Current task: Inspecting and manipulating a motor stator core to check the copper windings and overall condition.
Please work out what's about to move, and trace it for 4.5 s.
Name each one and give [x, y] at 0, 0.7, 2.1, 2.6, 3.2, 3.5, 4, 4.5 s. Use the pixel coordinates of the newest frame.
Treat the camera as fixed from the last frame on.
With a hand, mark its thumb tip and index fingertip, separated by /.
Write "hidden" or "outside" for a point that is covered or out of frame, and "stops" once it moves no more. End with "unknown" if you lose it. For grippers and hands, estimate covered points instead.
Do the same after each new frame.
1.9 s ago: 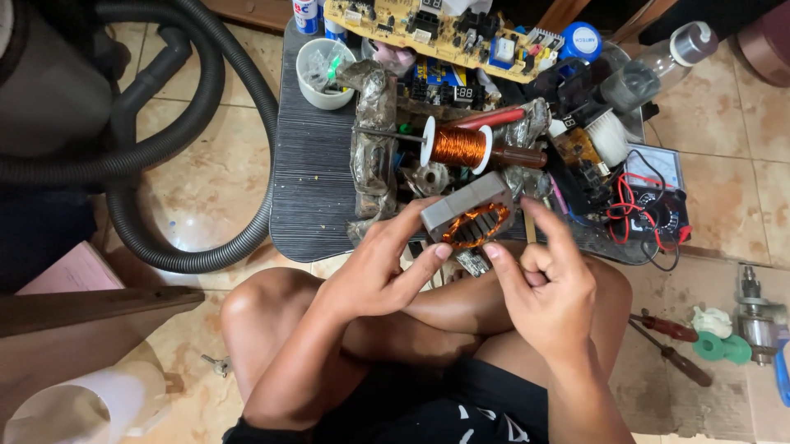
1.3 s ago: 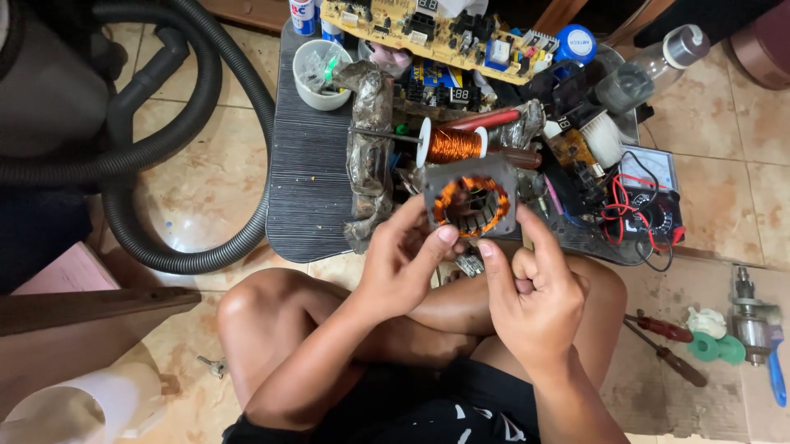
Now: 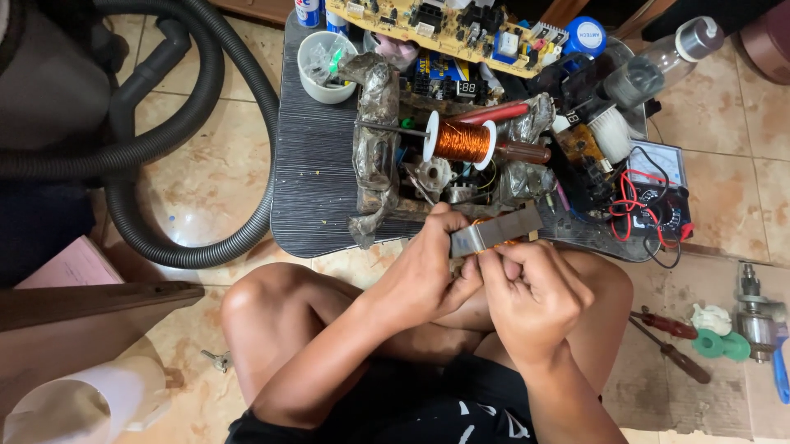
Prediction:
square motor stator with copper windings: [495, 231] [502, 245] [483, 248] [486, 253] [496, 253] [483, 251] [494, 262] [488, 262]
left hand: [478, 260]/[465, 224] [430, 246]/[493, 243] [448, 242]/[480, 201] [456, 240]/[485, 205] [462, 240]/[495, 211] [455, 235]/[491, 212] [464, 239]/[491, 233] [459, 240]/[479, 244]
right hand: [492, 245]/[501, 258] [505, 258]/[541, 275] [500, 247]/[508, 254] [479, 244]/[487, 248] [482, 241]/[488, 239] [470, 241]/[483, 244] [482, 243]/[498, 264] [494, 258]/[536, 285]

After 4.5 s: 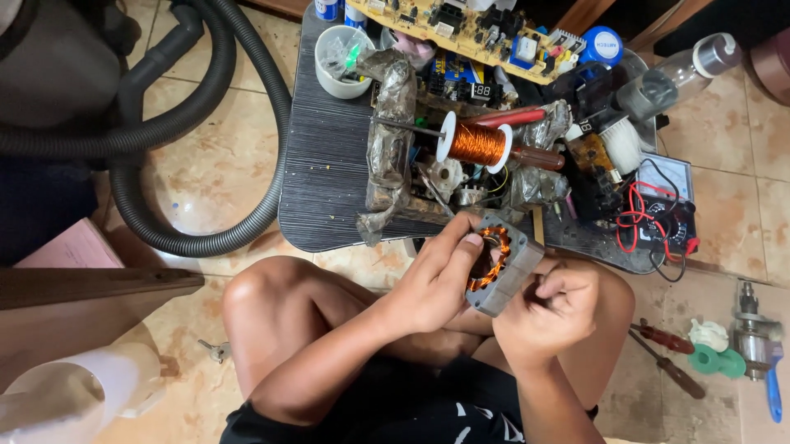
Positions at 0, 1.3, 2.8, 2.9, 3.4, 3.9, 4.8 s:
square motor stator with copper windings: [500, 265] [473, 249] [482, 216] [478, 218] [479, 219] [486, 213] [484, 201]
left hand: [471, 241]/[492, 246] [458, 235]/[478, 251] [447, 222]/[458, 210] [442, 221]/[456, 209] [459, 246]/[459, 201] [460, 245]/[468, 198] [468, 241]/[462, 192]
right hand: [504, 261]/[547, 290] [502, 256]/[514, 223] [488, 271]/[490, 251] [482, 267]/[484, 258] [484, 268]/[496, 275] [491, 255]/[527, 223] [503, 250]/[534, 219]

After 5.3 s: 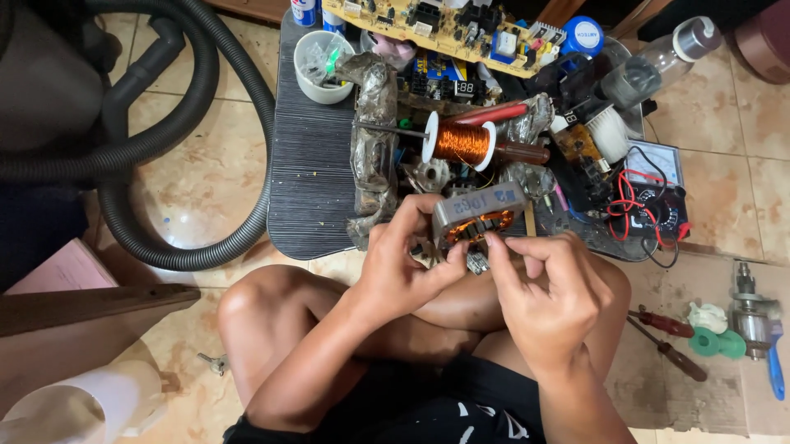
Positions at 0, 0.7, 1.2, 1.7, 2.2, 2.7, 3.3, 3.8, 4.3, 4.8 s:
square motor stator with copper windings: [479, 215] [480, 216] [482, 231] [517, 259] [498, 277] [484, 260] [482, 261] [480, 264] [463, 242] [498, 223]
left hand: [463, 250]/[446, 207] [470, 245]/[451, 217] [472, 260]/[448, 224] [484, 271]/[493, 256] [462, 268]/[496, 232] [446, 237]/[487, 234] [444, 230]/[476, 231] [453, 232]/[478, 255] [443, 225]/[468, 224] [469, 282]/[479, 222]
right hand: [496, 239]/[512, 246] [493, 233]/[485, 233] [499, 248]/[532, 248] [498, 227]/[543, 224] [486, 250]/[518, 243] [494, 251]/[518, 226] [479, 252]/[524, 232] [486, 257]/[492, 221] [487, 248]/[491, 220] [510, 235]/[501, 247]

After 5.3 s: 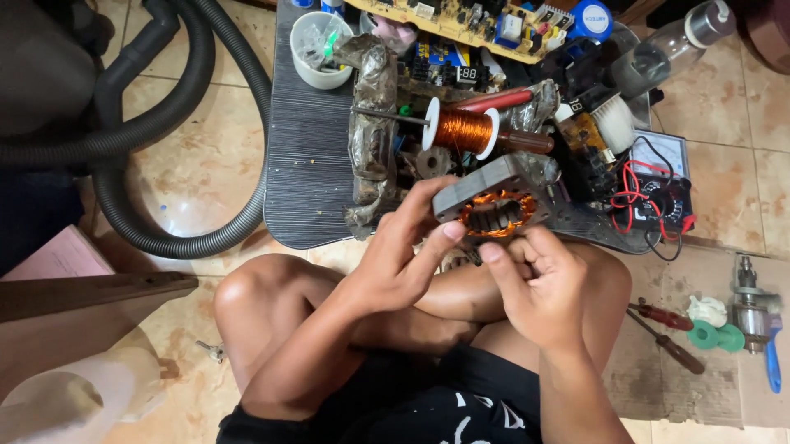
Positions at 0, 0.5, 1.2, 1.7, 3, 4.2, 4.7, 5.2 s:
square motor stator with copper windings: [491, 202] [468, 198] [502, 196] [480, 181] [473, 199] [506, 229] [517, 244] [510, 255]
left hand: [453, 225]/[465, 182] [436, 216]/[451, 175] [458, 223]/[473, 182] [439, 203]/[444, 169] [452, 235]/[451, 176] [495, 244]/[489, 229] [469, 255]/[491, 196] [486, 246]/[492, 204]
right hand: [480, 246]/[499, 272] [479, 245]/[512, 192] [477, 222]/[514, 258] [480, 230]/[538, 171] [489, 220]/[499, 221] [504, 217]/[543, 239] [518, 222]/[574, 261] [511, 232]/[565, 265]

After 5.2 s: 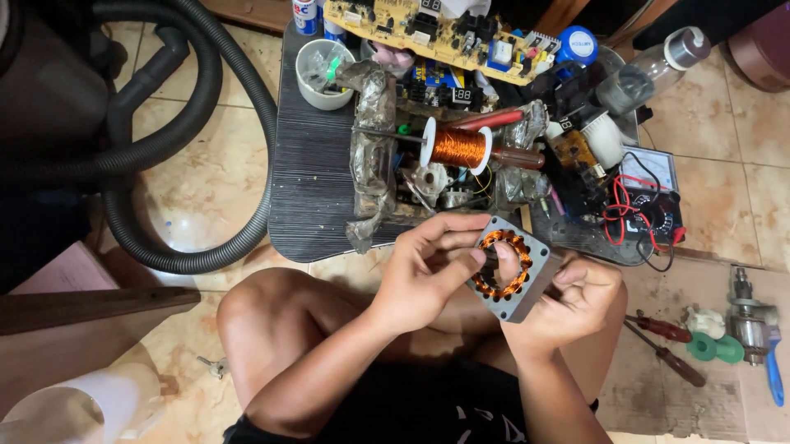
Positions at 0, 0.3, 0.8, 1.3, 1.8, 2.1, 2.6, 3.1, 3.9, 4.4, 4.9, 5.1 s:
square motor stator with copper windings: [509, 268] [502, 269] [476, 267] [457, 246] [448, 238] [455, 237] [484, 220] [461, 216] [447, 219] [448, 224] [477, 243] [470, 234]
left hand: [485, 258]/[491, 218] [485, 251]/[492, 218] [459, 244]/[484, 231] [443, 236]/[479, 221] [439, 225]/[469, 209] [435, 225]/[461, 212] [463, 246]/[470, 213] [450, 244]/[448, 216] [438, 257]/[427, 219] [451, 262]/[424, 211] [467, 270]/[439, 233] [468, 271]/[435, 220]
right hand: [509, 245]/[562, 278] [500, 249]/[552, 282] [503, 264]/[543, 266] [481, 253]/[506, 229] [483, 241]/[484, 209] [480, 249]/[493, 198] [497, 235]/[499, 239] [495, 235]/[482, 278] [475, 249]/[482, 249] [486, 249]/[488, 240] [479, 259]/[486, 263] [475, 258]/[474, 247]

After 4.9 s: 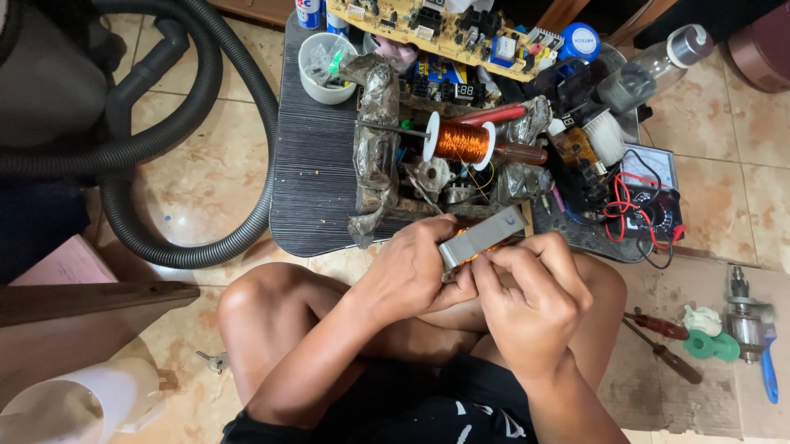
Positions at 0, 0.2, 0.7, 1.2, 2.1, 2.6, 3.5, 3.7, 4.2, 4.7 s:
square motor stator with copper windings: [481, 238] [475, 229] [483, 242] [462, 218] [478, 226] [479, 228] [531, 263] [527, 268] [510, 270] [508, 267]
left hand: [471, 265]/[444, 228] [472, 266]/[439, 215] [475, 263]/[444, 230] [462, 254]/[436, 204] [475, 256]/[452, 216] [475, 258]/[455, 222] [463, 285]/[499, 201] [491, 263]/[512, 222] [482, 251]/[503, 225] [478, 249]/[493, 221]
right hand: [483, 253]/[490, 257] [479, 252]/[479, 241] [499, 256]/[525, 252] [483, 245]/[495, 237] [492, 254]/[493, 241] [491, 263]/[482, 242] [526, 256]/[562, 264] [518, 260]/[565, 268] [510, 266]/[552, 286] [506, 265]/[542, 290]

